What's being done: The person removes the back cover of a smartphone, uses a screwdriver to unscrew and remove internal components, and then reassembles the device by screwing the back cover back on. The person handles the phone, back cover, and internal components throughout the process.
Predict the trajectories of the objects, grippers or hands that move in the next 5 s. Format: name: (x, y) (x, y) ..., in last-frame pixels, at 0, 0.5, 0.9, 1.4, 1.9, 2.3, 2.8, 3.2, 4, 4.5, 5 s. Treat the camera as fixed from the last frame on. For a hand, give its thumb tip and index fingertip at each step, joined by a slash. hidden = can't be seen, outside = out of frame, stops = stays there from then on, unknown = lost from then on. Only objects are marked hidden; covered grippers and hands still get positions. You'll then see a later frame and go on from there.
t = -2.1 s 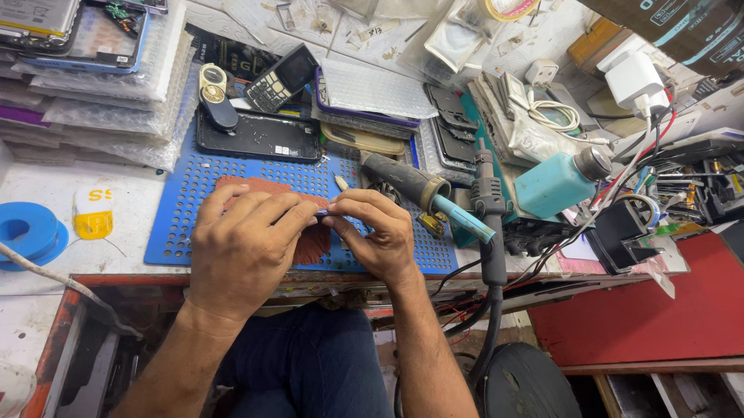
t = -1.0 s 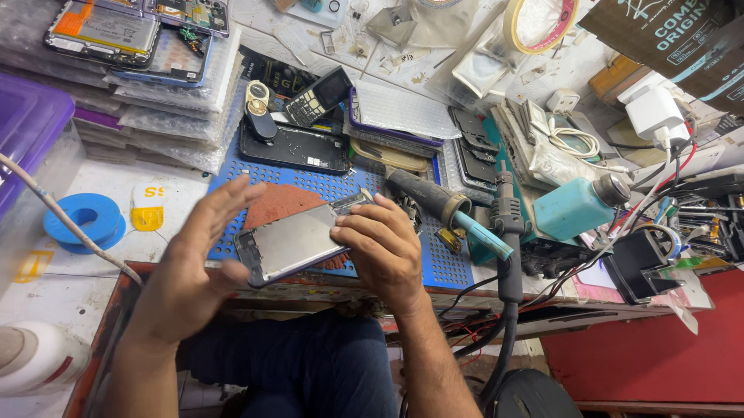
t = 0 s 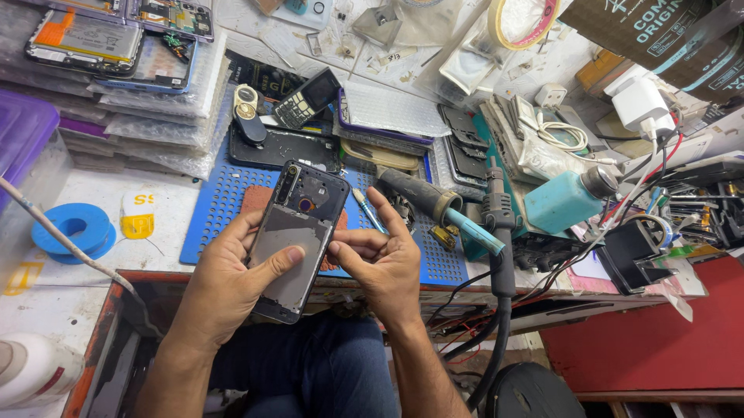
smartphone without back cover: (295, 240) (301, 247) (298, 244) (301, 244) (301, 240) (302, 240) (306, 251) (311, 258) stops
left hand: (298, 251)/(293, 219) (300, 250)/(302, 223) (303, 252)/(295, 224) (302, 251)/(298, 223) (305, 251)/(293, 221) (308, 254)/(294, 219) (306, 256)/(303, 226) (305, 257)/(315, 238) (306, 259)/(312, 235) (315, 265)/(308, 231) (313, 263)/(308, 230)
right hand: (337, 246)/(371, 193) (340, 242)/(375, 187) (339, 240)/(380, 185) (342, 240)/(376, 190) (343, 242)/(338, 235) (345, 241)/(340, 240) (348, 238)/(341, 242) (365, 227)/(356, 235) (367, 228)/(353, 221) (365, 223)/(359, 229) (362, 226)/(357, 233)

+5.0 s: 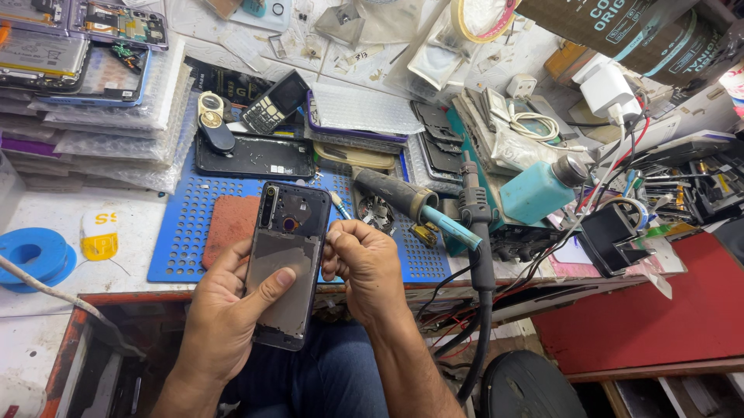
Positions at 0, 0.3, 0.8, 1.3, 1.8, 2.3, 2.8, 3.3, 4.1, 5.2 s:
smartphone without back cover: (287, 264) (286, 265) (282, 263) (267, 250) (267, 248) (268, 244) (276, 250) (264, 229) (254, 267) (257, 275)
small thin metal blade: (324, 245) (323, 249) (319, 272) (344, 256) (344, 256) (344, 256) (344, 256) (344, 256) hidden hidden
left hand: (285, 273)/(279, 239) (282, 268)/(284, 241) (274, 265)/(283, 243) (270, 258)/(257, 231) (261, 252)/(255, 229) (248, 251)/(254, 228) (265, 269)/(261, 241) (286, 283)/(270, 237) (247, 235)/(239, 206) (254, 245)/(241, 213)
right hand: (334, 231)/(330, 239) (332, 241)/(331, 251) (329, 269)/(328, 279) (347, 295)/(341, 265) (343, 370)/(336, 358) (377, 366)/(380, 354) (366, 358)/(379, 326) (287, 301)/(288, 250) (299, 280)/(313, 240) (293, 273)/(304, 249)

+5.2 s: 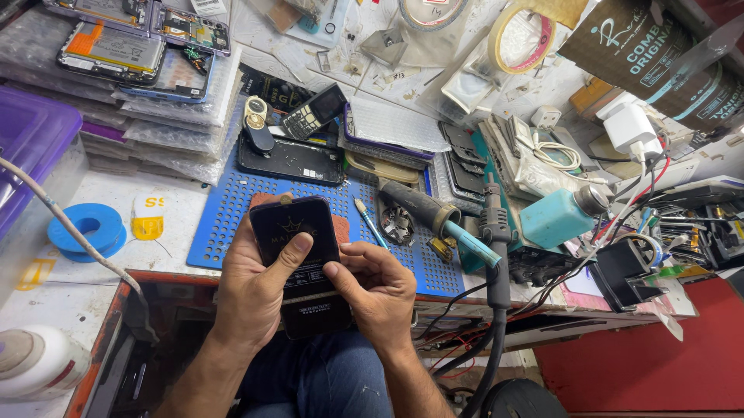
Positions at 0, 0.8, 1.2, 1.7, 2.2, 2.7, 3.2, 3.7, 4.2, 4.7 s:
smartphone without back cover: (301, 267) (330, 255) (337, 272) (336, 274) (338, 273) (339, 275) (338, 274) (344, 257) (294, 222) (303, 241)
left hand: (303, 239)/(293, 209) (280, 235)/(275, 182) (291, 268)/(293, 209) (291, 269)/(290, 213) (295, 272)/(293, 211) (295, 275)/(294, 213) (301, 281)/(294, 213) (291, 283)/(269, 189) (252, 218)/(219, 165) (299, 270)/(285, 197)
right hand: (331, 270)/(344, 248) (348, 264)/(338, 256) (361, 274)/(344, 266) (361, 277)/(347, 268) (362, 276)/(349, 266) (363, 277)/(351, 267) (362, 277)/(351, 266) (368, 266)/(361, 246) (316, 237)/(308, 224) (316, 272)/(317, 247)

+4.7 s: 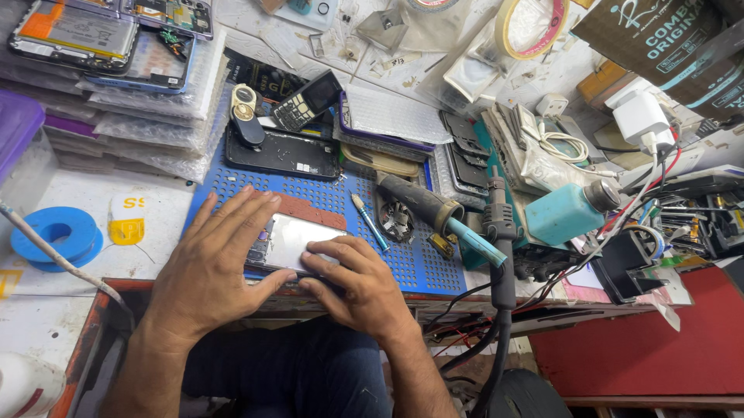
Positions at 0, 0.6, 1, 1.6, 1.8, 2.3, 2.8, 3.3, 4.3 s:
smartphone without back cover: (296, 246) (284, 244) (279, 239) (274, 233) (274, 232) (269, 235) (269, 239) (269, 239) (263, 235)
blue precision screwdriver: (370, 222) (368, 228) (393, 221) (387, 195) (367, 184) (350, 181) (308, 200) (297, 204) (285, 214)
left hand: (292, 276)/(276, 198) (225, 233)/(201, 166) (225, 226)/(210, 172) (228, 220)/(214, 170) (229, 220)/(216, 171) (245, 225)/(237, 188) (264, 232)/(251, 220) (265, 238)/(251, 228) (224, 227)/(243, 201)
right hand: (311, 277)/(312, 251) (383, 247)/(392, 241) (395, 225)/(405, 212) (384, 198)/(420, 171) (368, 191)/(403, 161) (348, 184)/(385, 154) (308, 210)/(351, 174) (298, 217)/(336, 180) (286, 227)/(312, 184)

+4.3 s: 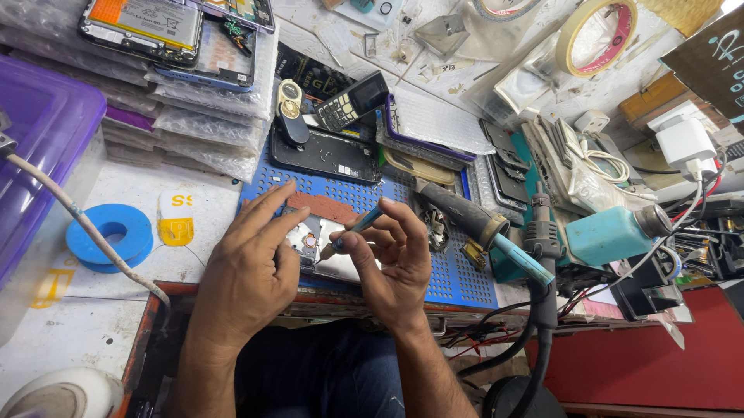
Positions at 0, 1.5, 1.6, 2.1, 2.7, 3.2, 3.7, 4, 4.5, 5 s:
blue precision screwdriver: (352, 230) (350, 246) (342, 241) (349, 248) (408, 189) (355, 140) (355, 184) (347, 207) (346, 214) (334, 211)
left hand: (285, 239)/(304, 211) (293, 245)/(307, 223) (292, 246)/(306, 223) (292, 245)/(306, 223) (292, 245)/(306, 221) (289, 228)/(288, 200) (310, 232)/(291, 196) (306, 232)/(293, 218) (307, 239)/(290, 231) (310, 244)/(302, 222)
right hand: (349, 242)/(385, 202) (331, 258)/(372, 223) (336, 259)/(370, 224) (330, 262)/(373, 227) (407, 196)/(454, 174) (356, 144)/(385, 120) (355, 195)/(394, 163) (346, 215)/(387, 190) (345, 220)/(385, 192) (332, 222)/(361, 186)

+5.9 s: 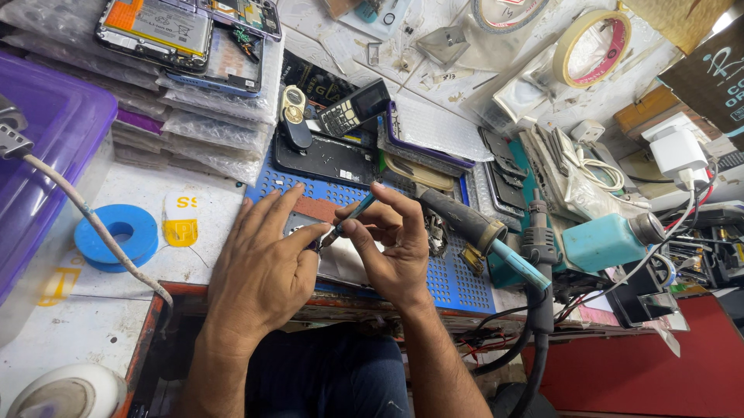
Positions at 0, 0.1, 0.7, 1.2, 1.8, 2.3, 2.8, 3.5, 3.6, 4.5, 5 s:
blue precision screwdriver: (351, 216) (349, 217) (342, 220) (347, 226) (370, 144) (366, 143) (361, 136) (359, 197) (359, 201) (358, 215) (345, 214)
left hand: (305, 251)/(321, 226) (306, 251)/(320, 227) (302, 250)/(319, 229) (300, 251)/(319, 226) (301, 250)/(315, 225) (291, 234)/(298, 202) (295, 231)/(292, 203) (314, 235)/(302, 210) (315, 236)/(304, 224) (315, 242)/(305, 235) (315, 240)/(307, 226)
right hand: (349, 227)/(375, 187) (341, 230)/(371, 190) (338, 235)/(369, 193) (332, 240)/(363, 198) (368, 148)/(399, 122) (367, 147)/(397, 121) (363, 141)/(392, 120) (363, 204)/(400, 167) (364, 208)/(402, 170) (355, 225)/(397, 192) (338, 227)/(374, 196)

